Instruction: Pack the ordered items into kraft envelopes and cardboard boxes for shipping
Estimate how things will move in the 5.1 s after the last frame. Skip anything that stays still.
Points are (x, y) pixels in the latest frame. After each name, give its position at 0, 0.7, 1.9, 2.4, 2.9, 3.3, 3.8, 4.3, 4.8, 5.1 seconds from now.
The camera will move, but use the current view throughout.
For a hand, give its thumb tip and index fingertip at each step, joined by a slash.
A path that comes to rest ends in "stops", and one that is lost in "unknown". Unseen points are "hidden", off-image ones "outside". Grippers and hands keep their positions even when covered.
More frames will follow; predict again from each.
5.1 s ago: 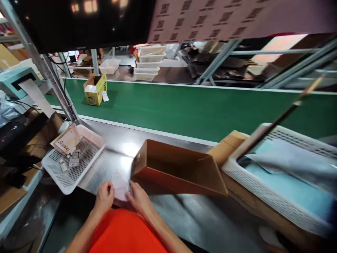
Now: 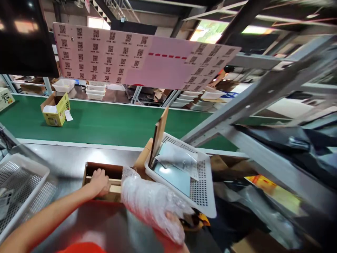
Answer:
flat tan packaged items: (112, 186) hidden (108, 189) (105, 189) (102, 189) (99, 188) (106, 186) stops

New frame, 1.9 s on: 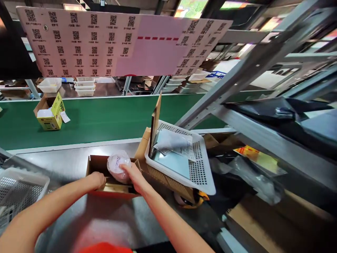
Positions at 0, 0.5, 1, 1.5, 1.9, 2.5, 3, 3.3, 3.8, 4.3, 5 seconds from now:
open cardboard box: (112, 179) (112, 179) (112, 179) (110, 179) (109, 180) (110, 181) (109, 178) (109, 177) (110, 182) (112, 193) (110, 190)
flat tan packaged items: (113, 187) (110, 188) (106, 189) (104, 189) (111, 186) (111, 186) (111, 186) (111, 186) (111, 186) (102, 199) (100, 196)

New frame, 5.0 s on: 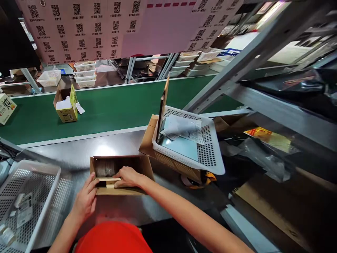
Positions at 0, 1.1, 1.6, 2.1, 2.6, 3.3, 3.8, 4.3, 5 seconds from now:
open cardboard box: (120, 176) (120, 178) (116, 170) (114, 163) (115, 163) (113, 160) (112, 164) (112, 162) (114, 168)
flat tan packaged items: (111, 182) (115, 176) (115, 176) (115, 176) (115, 176) (113, 169) stops
bubble-wrapped cylinder: (105, 169) (101, 172) (112, 164) (120, 159) stops
left hand: (91, 193)/(99, 193) (94, 198)/(101, 195) (97, 191)/(102, 189) (97, 184)/(101, 183) (96, 183)/(101, 182) (96, 184)/(101, 177) (103, 184)/(102, 176) (112, 179)/(103, 176) (98, 187)/(92, 188)
right hand: (114, 186)/(114, 180) (99, 178)/(99, 173) unknown

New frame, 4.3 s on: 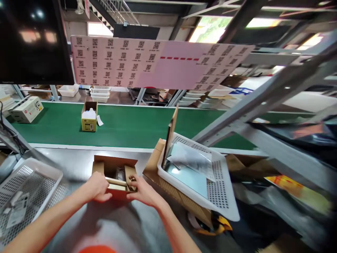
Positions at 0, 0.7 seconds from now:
left hand: (111, 195)/(102, 189) (96, 199)/(90, 199)
right hand: (127, 196)/(125, 187) (140, 190)/(139, 191)

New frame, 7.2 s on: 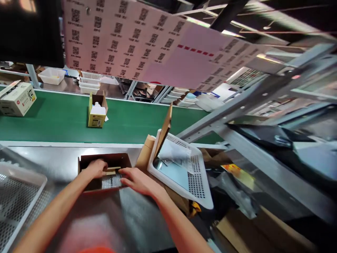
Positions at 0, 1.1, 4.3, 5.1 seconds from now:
open cardboard box: hidden (108, 186) (108, 178) (109, 175)
flat tan packaged items: (110, 171) (108, 182) stops
bubble-wrapped cylinder: (112, 182) (112, 182) (99, 167) (100, 169)
left hand: (104, 173)/(106, 170) (78, 189)/(80, 174) (89, 206)/(96, 191) (93, 209)/(99, 191)

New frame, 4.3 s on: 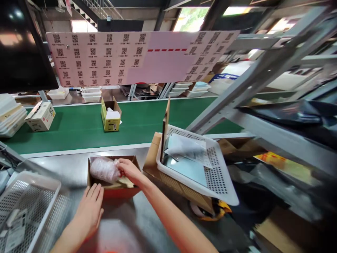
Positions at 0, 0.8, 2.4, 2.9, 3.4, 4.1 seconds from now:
small white bottle: outside outside hidden hidden (124, 177) hidden
right hand: (118, 166)/(117, 169) (94, 176)/(91, 174) (126, 241)/(120, 230) (147, 213)/(143, 202) (140, 176)/(137, 166) (121, 189)/(124, 179)

